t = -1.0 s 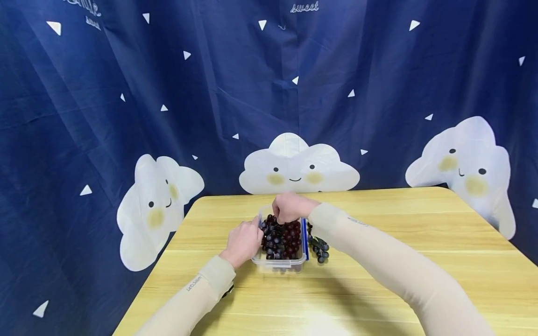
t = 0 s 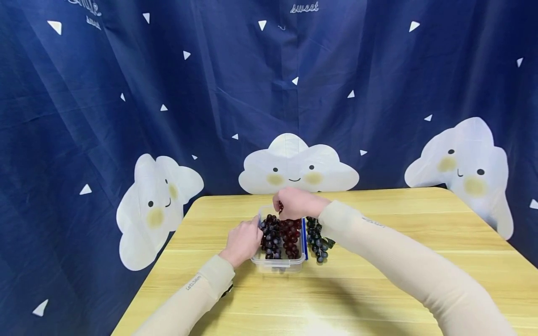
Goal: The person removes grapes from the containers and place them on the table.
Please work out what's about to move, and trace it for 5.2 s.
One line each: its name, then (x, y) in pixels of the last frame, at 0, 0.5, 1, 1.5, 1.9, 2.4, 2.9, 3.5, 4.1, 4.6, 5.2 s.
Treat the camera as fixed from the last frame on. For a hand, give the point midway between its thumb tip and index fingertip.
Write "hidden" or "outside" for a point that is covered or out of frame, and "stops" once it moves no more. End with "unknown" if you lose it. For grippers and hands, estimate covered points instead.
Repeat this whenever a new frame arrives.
bunch of red grapes: (290, 232) (290, 229) (291, 224) (291, 220) (293, 215) (299, 209) (311, 207) (325, 211) (340, 219) (350, 224) (357, 231)
right hand: (279, 218) (280, 213) (282, 209) (281, 205) (284, 200) (290, 194) (301, 191) (317, 195) (332, 202) (341, 207) (348, 215)

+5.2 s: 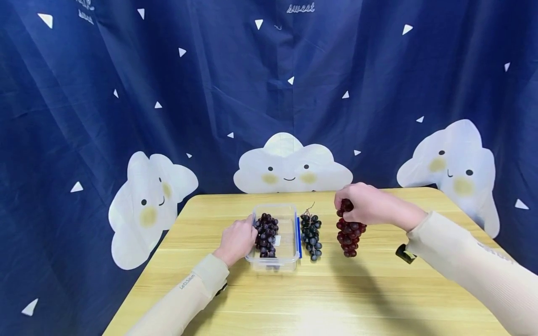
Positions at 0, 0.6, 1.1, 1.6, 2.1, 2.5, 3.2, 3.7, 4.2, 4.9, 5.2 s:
bunch of red grapes: (351, 230) (352, 236) (348, 233) (347, 231) (346, 228) (342, 227) (339, 227) (339, 228) (340, 229) stops
right hand: (342, 214) (344, 220) (342, 216) (341, 214) (339, 210) (335, 208) (331, 208) stops

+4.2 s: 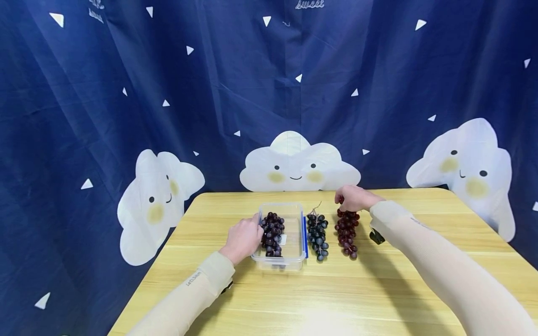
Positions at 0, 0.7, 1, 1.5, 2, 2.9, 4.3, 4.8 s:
right hand: (339, 208) (338, 205) (338, 207) (343, 207) (351, 208) (350, 211) (342, 227) (340, 232)

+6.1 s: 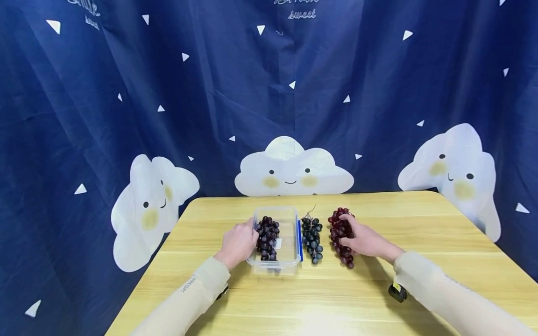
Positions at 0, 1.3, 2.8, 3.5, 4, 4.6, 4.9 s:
right hand: (339, 230) (348, 219) (348, 219) (346, 231) (347, 233) (345, 228) (335, 226)

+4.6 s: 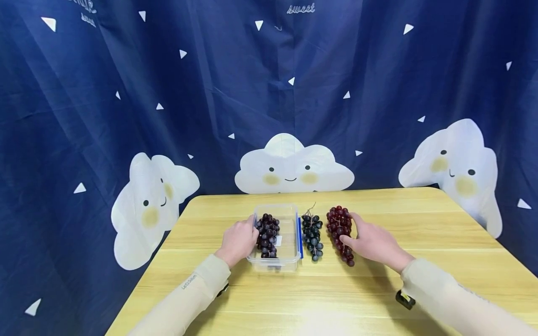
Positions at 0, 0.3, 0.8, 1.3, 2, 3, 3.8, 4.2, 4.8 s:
right hand: (345, 226) (335, 223) (310, 219) (291, 217) (278, 212) (261, 212) (261, 220) (261, 223) (262, 228)

